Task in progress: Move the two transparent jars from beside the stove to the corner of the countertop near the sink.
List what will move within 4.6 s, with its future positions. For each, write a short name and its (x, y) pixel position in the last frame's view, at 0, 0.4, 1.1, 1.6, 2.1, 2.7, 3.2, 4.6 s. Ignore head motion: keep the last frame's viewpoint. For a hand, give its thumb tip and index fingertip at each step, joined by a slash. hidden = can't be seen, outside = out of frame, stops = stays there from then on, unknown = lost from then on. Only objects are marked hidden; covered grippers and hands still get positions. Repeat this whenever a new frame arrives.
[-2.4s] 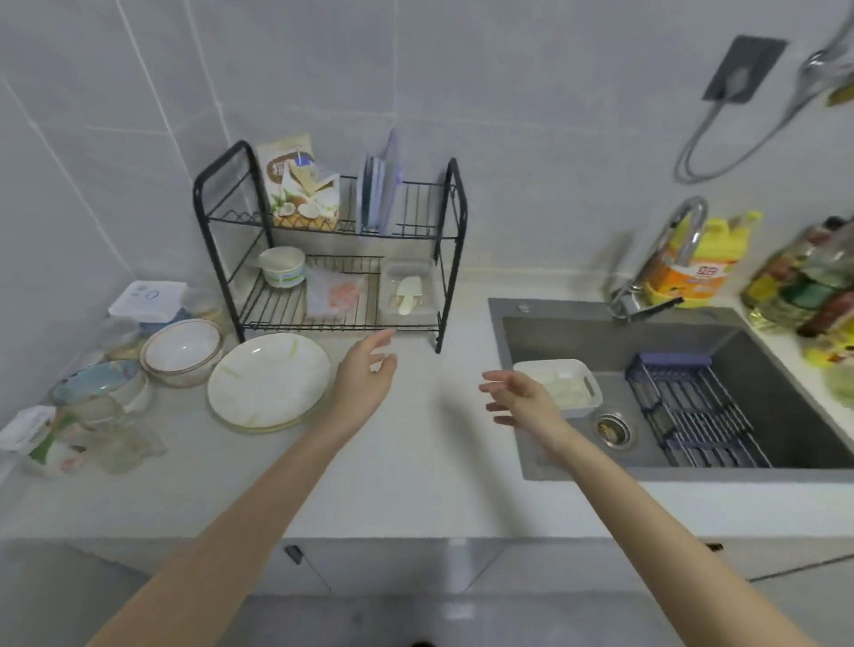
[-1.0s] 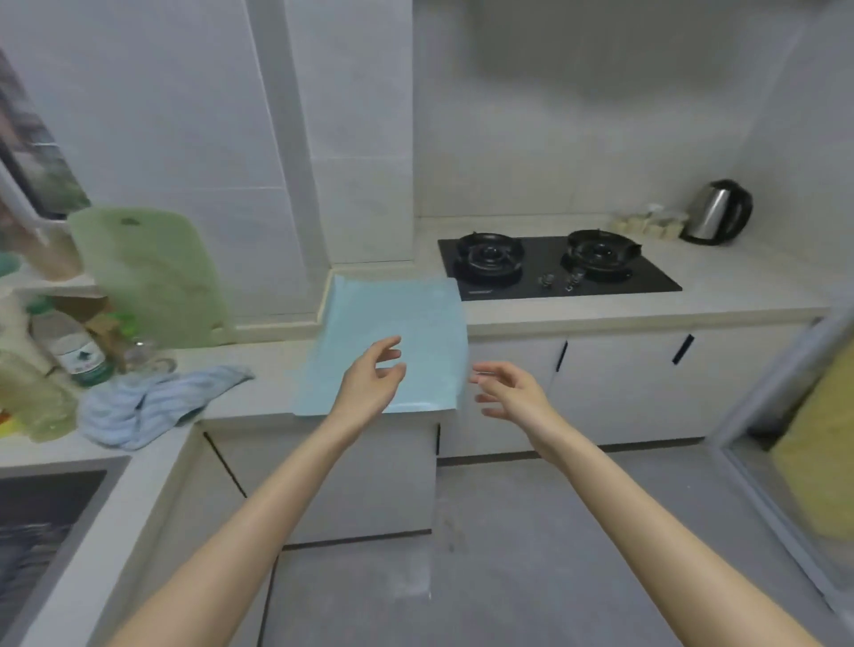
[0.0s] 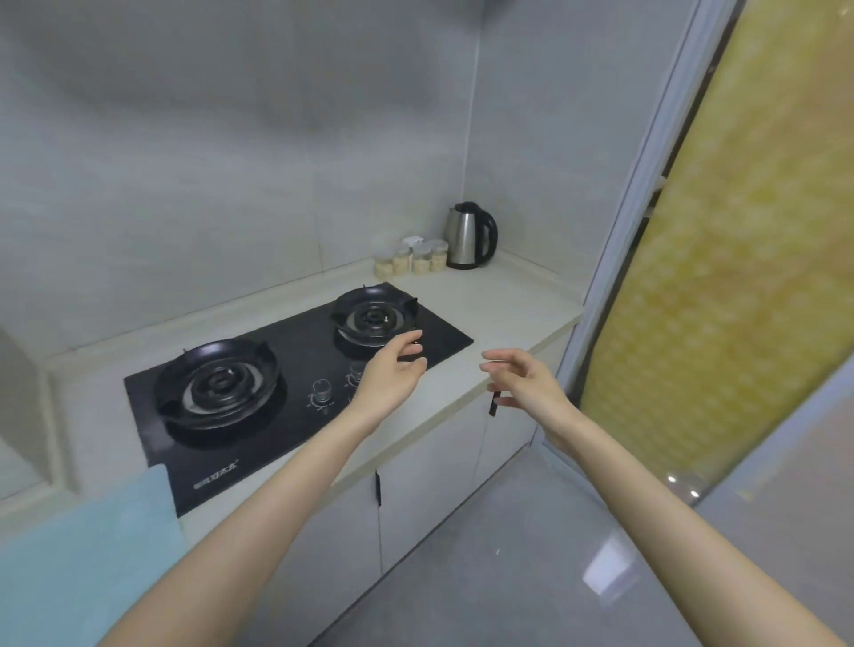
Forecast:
transparent jar of oats: (422, 260) (422, 260) (422, 260) (422, 260) (422, 257) (424, 264) (412, 266) outside
transparent jar of oats: (438, 256) (438, 256) (438, 256) (438, 256) (434, 254) (434, 264) (419, 256) outside
left hand: (422, 356)/(419, 328) (469, 295)/(462, 277) (452, 248)/(443, 238) (442, 243)/(429, 228) (433, 251)/(421, 235) (437, 254)/(423, 240) (431, 254)/(412, 240) unknown
right hand: (488, 367)/(483, 358) (521, 298)/(513, 291) (495, 244)/(489, 237) (464, 240)/(457, 231) (445, 248)/(433, 240) (440, 259)/(432, 248) (428, 247)/(412, 234) unknown

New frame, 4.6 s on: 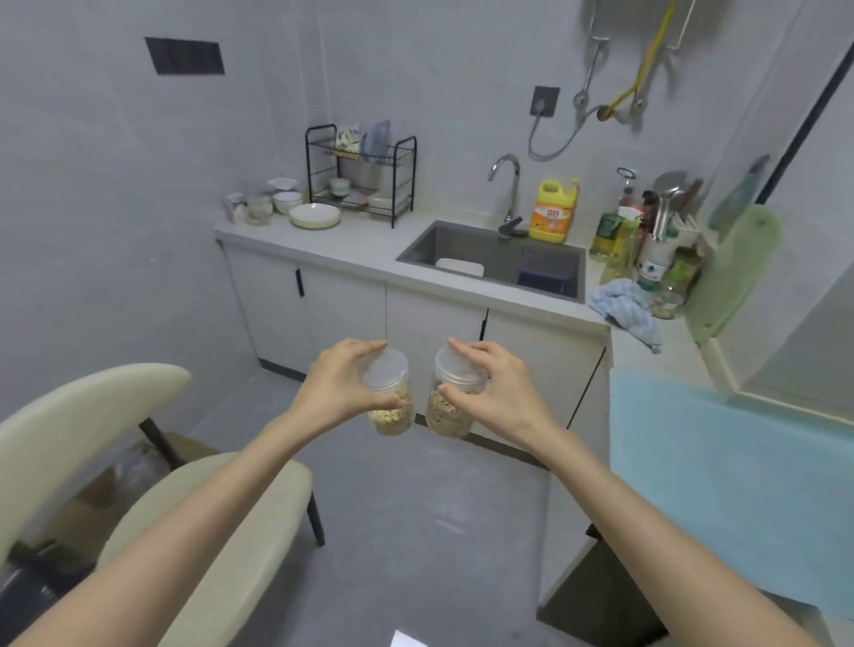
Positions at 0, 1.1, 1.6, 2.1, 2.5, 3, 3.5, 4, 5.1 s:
transparent jar of oats: (388, 392) (285, 205) (266, 196) (243, 189) (237, 196) (232, 195) (230, 183) hidden hidden
transparent jar of oats: (455, 392) (318, 196) (293, 185) (273, 178) (262, 181) (257, 182) (263, 175) (270, 167) hidden
left hand: (406, 404)/(388, 339) (298, 212)/(278, 190) (275, 204)/(258, 188) (249, 198)/(234, 186) (245, 207)/(234, 197) (242, 209)/(233, 194) (273, 172)/(276, 166) (369, 181)/(378, 173) (635, 310)/(670, 312)
right hand: (440, 387)/(449, 338) (315, 207)/(319, 189) (288, 193)/(289, 181) (272, 189)/(273, 180) (265, 200)/(266, 189) (267, 207)/(265, 190) (307, 186)/(307, 177) (390, 200)/(396, 193) (615, 364)/(653, 365)

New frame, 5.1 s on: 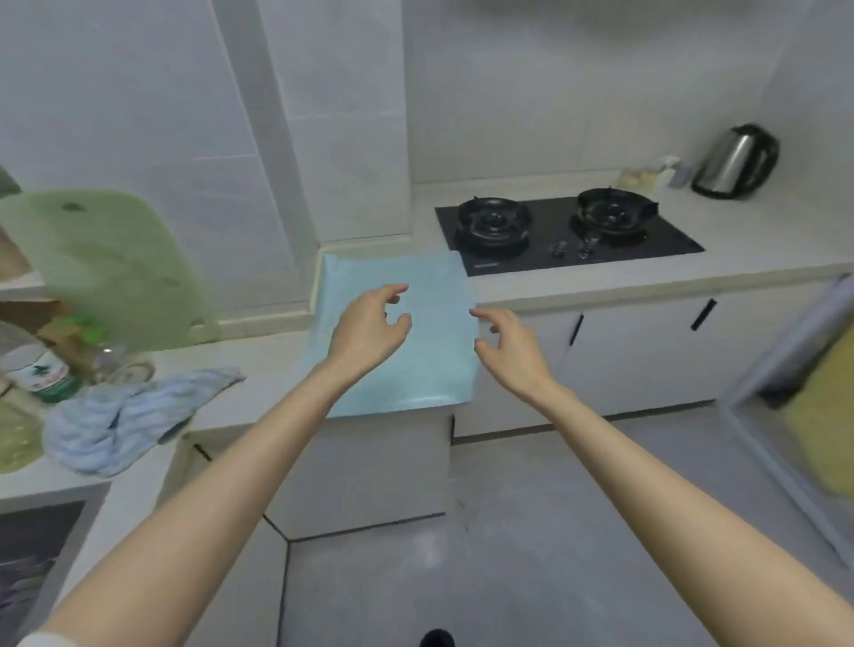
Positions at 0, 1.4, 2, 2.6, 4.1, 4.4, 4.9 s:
transparent jar of oats: (627, 179) (627, 179) (627, 179) (630, 177) (611, 183) (640, 287) (802, 599)
transparent jar of oats: (646, 179) (646, 179) (646, 179) (645, 178) (627, 174) (644, 255) (713, 496)
left hand: (407, 312)/(406, 281) (721, 161)/(716, 146) (690, 146)/(682, 135) (662, 160)/(644, 146) (675, 149)/(650, 136) (713, 241)/(688, 231) outside
right hand: (480, 341)/(473, 309) (765, 179)/(761, 164) (720, 157)/(713, 146) (670, 162)/(660, 153) (673, 153)/(652, 133) (713, 231)/(671, 207) (823, 475)/(760, 464)

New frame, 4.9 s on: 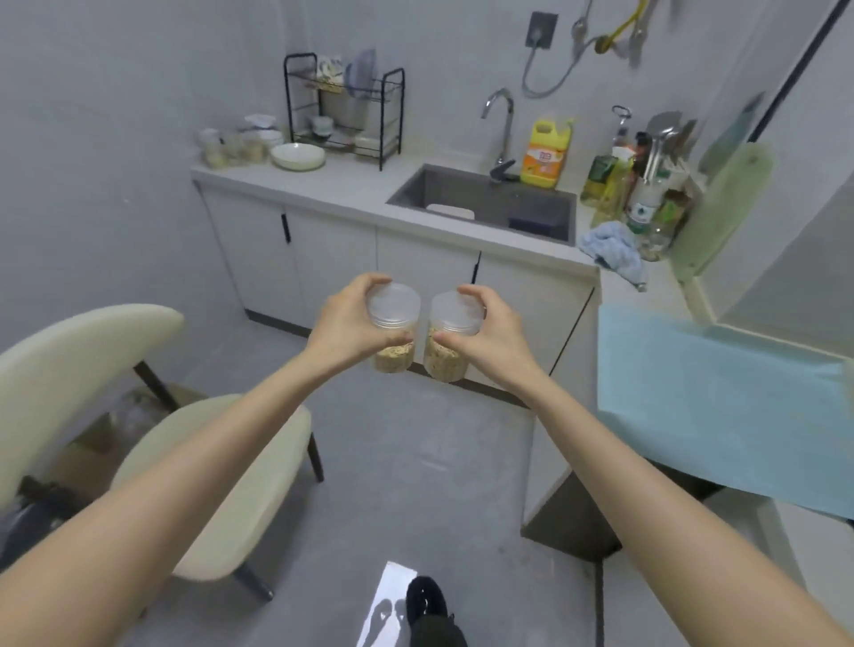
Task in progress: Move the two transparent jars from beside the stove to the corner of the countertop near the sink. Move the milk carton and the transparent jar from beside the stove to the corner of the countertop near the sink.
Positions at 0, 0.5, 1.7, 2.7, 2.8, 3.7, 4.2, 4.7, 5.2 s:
transparent jar of oats: (392, 327) (318, 225) (249, 154) (244, 156) (241, 149) hidden hidden hidden hidden
transparent jar of oats: (451, 336) (376, 222) (281, 151) (260, 154) (258, 150) hidden hidden hidden hidden
left hand: (417, 336)/(393, 277) (339, 214)/(309, 179) (260, 144)/(243, 129) (244, 139)/(236, 131) (239, 129)/(237, 123) (385, 127)/(401, 119) (496, 175)/(520, 168) (640, 269)/(684, 269) outside
right hand: (434, 334)/(459, 287) (364, 208)/(374, 179) (275, 141)/(278, 126) (256, 145)/(256, 135) (260, 138)/(261, 129) (399, 155)/(414, 149) (500, 214)/(524, 208) (615, 336)/(659, 341) outside

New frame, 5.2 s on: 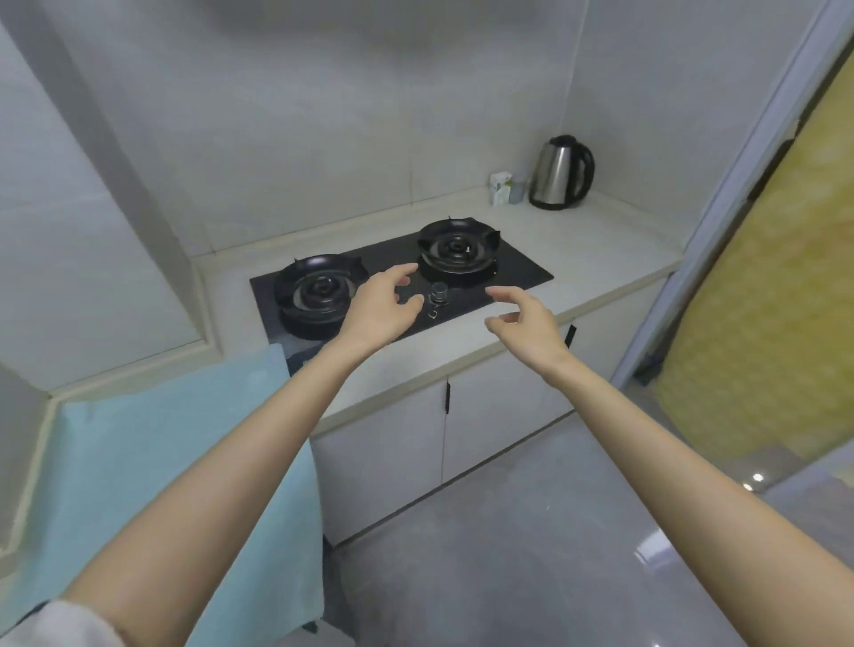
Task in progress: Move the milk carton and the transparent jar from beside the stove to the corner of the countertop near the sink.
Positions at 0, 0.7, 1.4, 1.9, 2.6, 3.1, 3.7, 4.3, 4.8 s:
white and green milk carton: (499, 188) (499, 188) (499, 188) (502, 188) (492, 208) (461, 198) (469, 359) outside hidden
translucent grey jar: (518, 189) (518, 189) (518, 189) (517, 186) (502, 202) (470, 188) (453, 328) outside hidden
left hand: (422, 295)/(416, 262) (546, 193)/(535, 176) (535, 166)/(524, 154) (514, 168)/(502, 155) (509, 180)/(500, 175) (491, 161)/(473, 155) (515, 303)/(485, 305) unknown
right hand: (490, 317)/(487, 286) (592, 203)/(585, 186) (568, 172)/(561, 161) (533, 171)/(525, 162) (515, 181)/(508, 171) (492, 162)/(476, 144) (504, 296)/(461, 281) unknown

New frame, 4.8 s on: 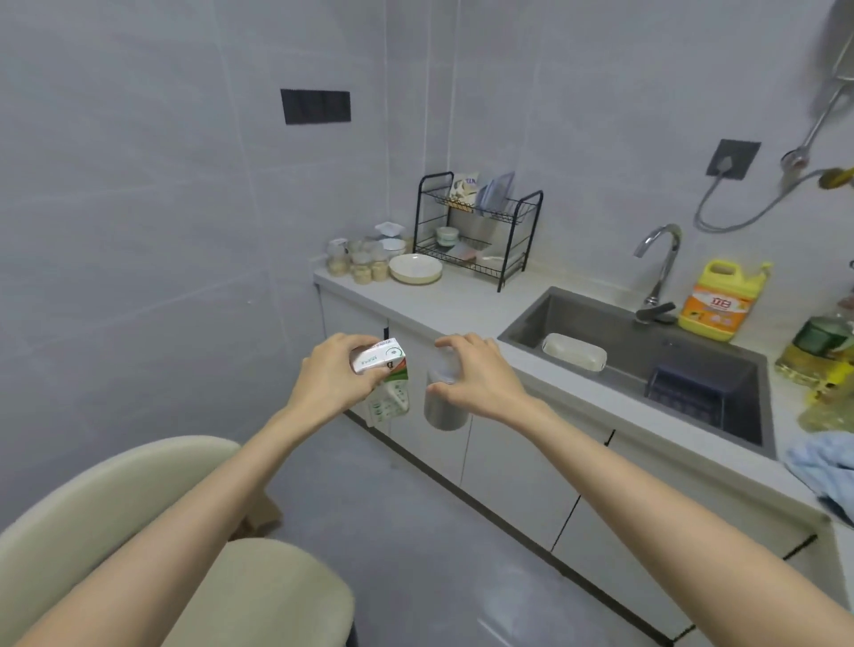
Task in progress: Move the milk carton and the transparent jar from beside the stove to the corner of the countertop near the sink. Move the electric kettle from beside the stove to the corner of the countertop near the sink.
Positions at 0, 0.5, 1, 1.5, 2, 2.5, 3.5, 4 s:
white and green milk carton: (384, 380) (394, 298) (422, 260) (452, 255) (457, 257) (453, 245) hidden hidden
translucent grey jar: (446, 390) (434, 306) (455, 268) (469, 259) (469, 258) (467, 253) hidden hidden
left hand: (387, 369)/(384, 343) (397, 291)/(394, 277) (425, 260)/(423, 249) (452, 258)/(454, 251) (455, 259)/(460, 254) (454, 243)/(461, 237) (614, 314)/(642, 311) outside
right hand: (428, 382)/(438, 338) (426, 302)/(431, 279) (451, 265)/(456, 251) (467, 260)/(472, 251) (467, 264)/(472, 254) (473, 254)/(478, 245) (623, 355)/(651, 351) outside

